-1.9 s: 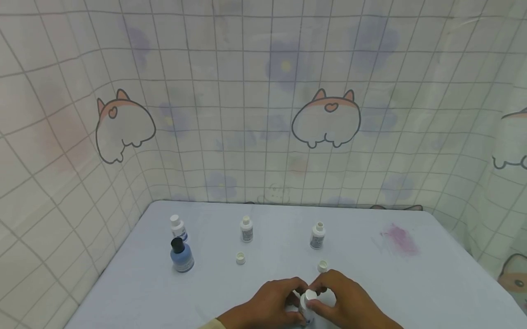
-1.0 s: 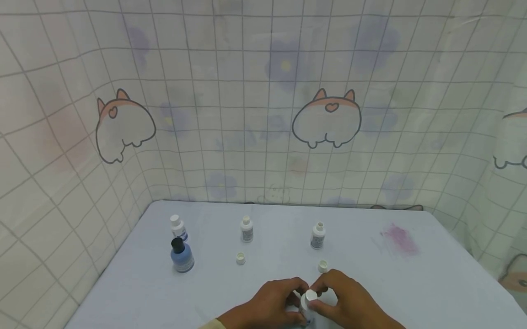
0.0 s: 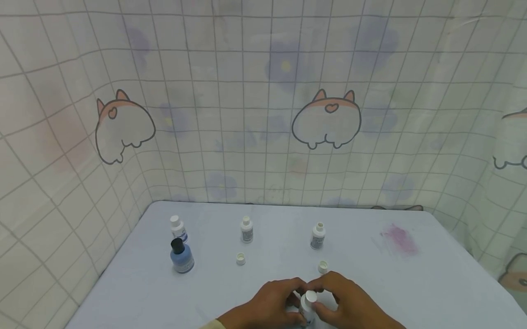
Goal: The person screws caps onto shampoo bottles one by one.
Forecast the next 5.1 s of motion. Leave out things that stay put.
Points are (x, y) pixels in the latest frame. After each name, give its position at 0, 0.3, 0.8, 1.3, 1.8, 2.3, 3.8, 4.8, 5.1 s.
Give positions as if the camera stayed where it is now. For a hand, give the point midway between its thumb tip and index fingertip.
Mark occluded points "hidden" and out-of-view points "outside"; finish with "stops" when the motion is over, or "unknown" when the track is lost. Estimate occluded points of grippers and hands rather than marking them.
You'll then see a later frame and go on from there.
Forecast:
white bottle with blue label: (308, 309) (308, 309) (308, 309) (308, 308) (304, 306) (292, 298) (262, 289) (243, 283) (238, 282)
white screw cap: (311, 296) (311, 296) (311, 296) (311, 296) (307, 293) (293, 287) (260, 277) (241, 270) (235, 269)
left hand: (308, 301) (307, 301) (308, 301) (307, 301) (303, 299) (292, 292) (262, 282) (244, 276) (239, 275)

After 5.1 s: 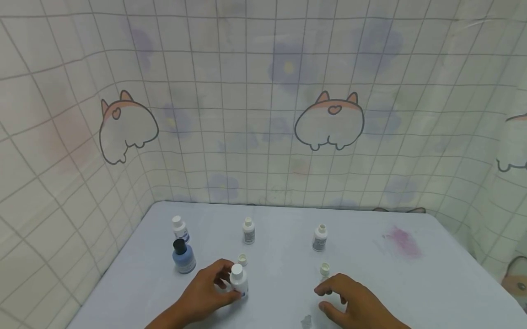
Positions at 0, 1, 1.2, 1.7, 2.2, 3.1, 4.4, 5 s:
white bottle with blue label: (240, 283) (221, 283) (219, 283) (209, 283) (200, 282) (189, 283) (184, 282) (183, 279)
white screw cap: (237, 271) (218, 270) (215, 270) (206, 270) (196, 270) (185, 270) (179, 270) (178, 269)
left hand: (241, 276) (223, 276) (221, 276) (212, 276) (203, 276) (193, 275) (187, 275) (194, 252)

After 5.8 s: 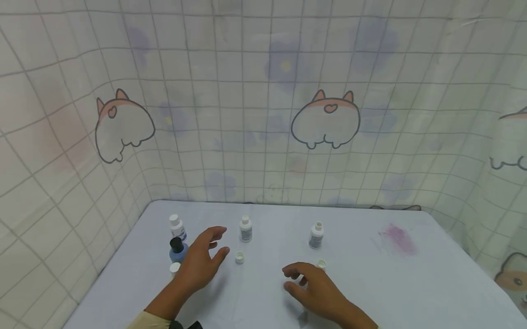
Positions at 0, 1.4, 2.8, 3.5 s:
left hand: (229, 236) (237, 224) (242, 221) unknown
right hand: (283, 273) (259, 257) (245, 252) unknown

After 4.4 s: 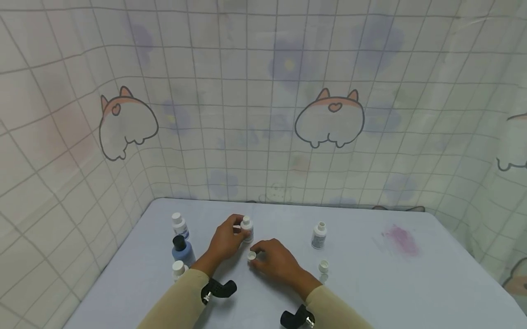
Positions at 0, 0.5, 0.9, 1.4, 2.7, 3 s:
white bottle with gray label: (247, 228) (249, 232) (249, 235) (253, 242) (254, 252) hidden
white screw cap: (251, 256) (256, 257) (261, 257) (268, 259) (274, 249) hidden
left hand: (248, 223) (249, 225) (250, 229) (253, 235) (255, 248) unknown
right hand: (250, 254) (255, 254) (260, 255) (265, 256) (271, 246) unknown

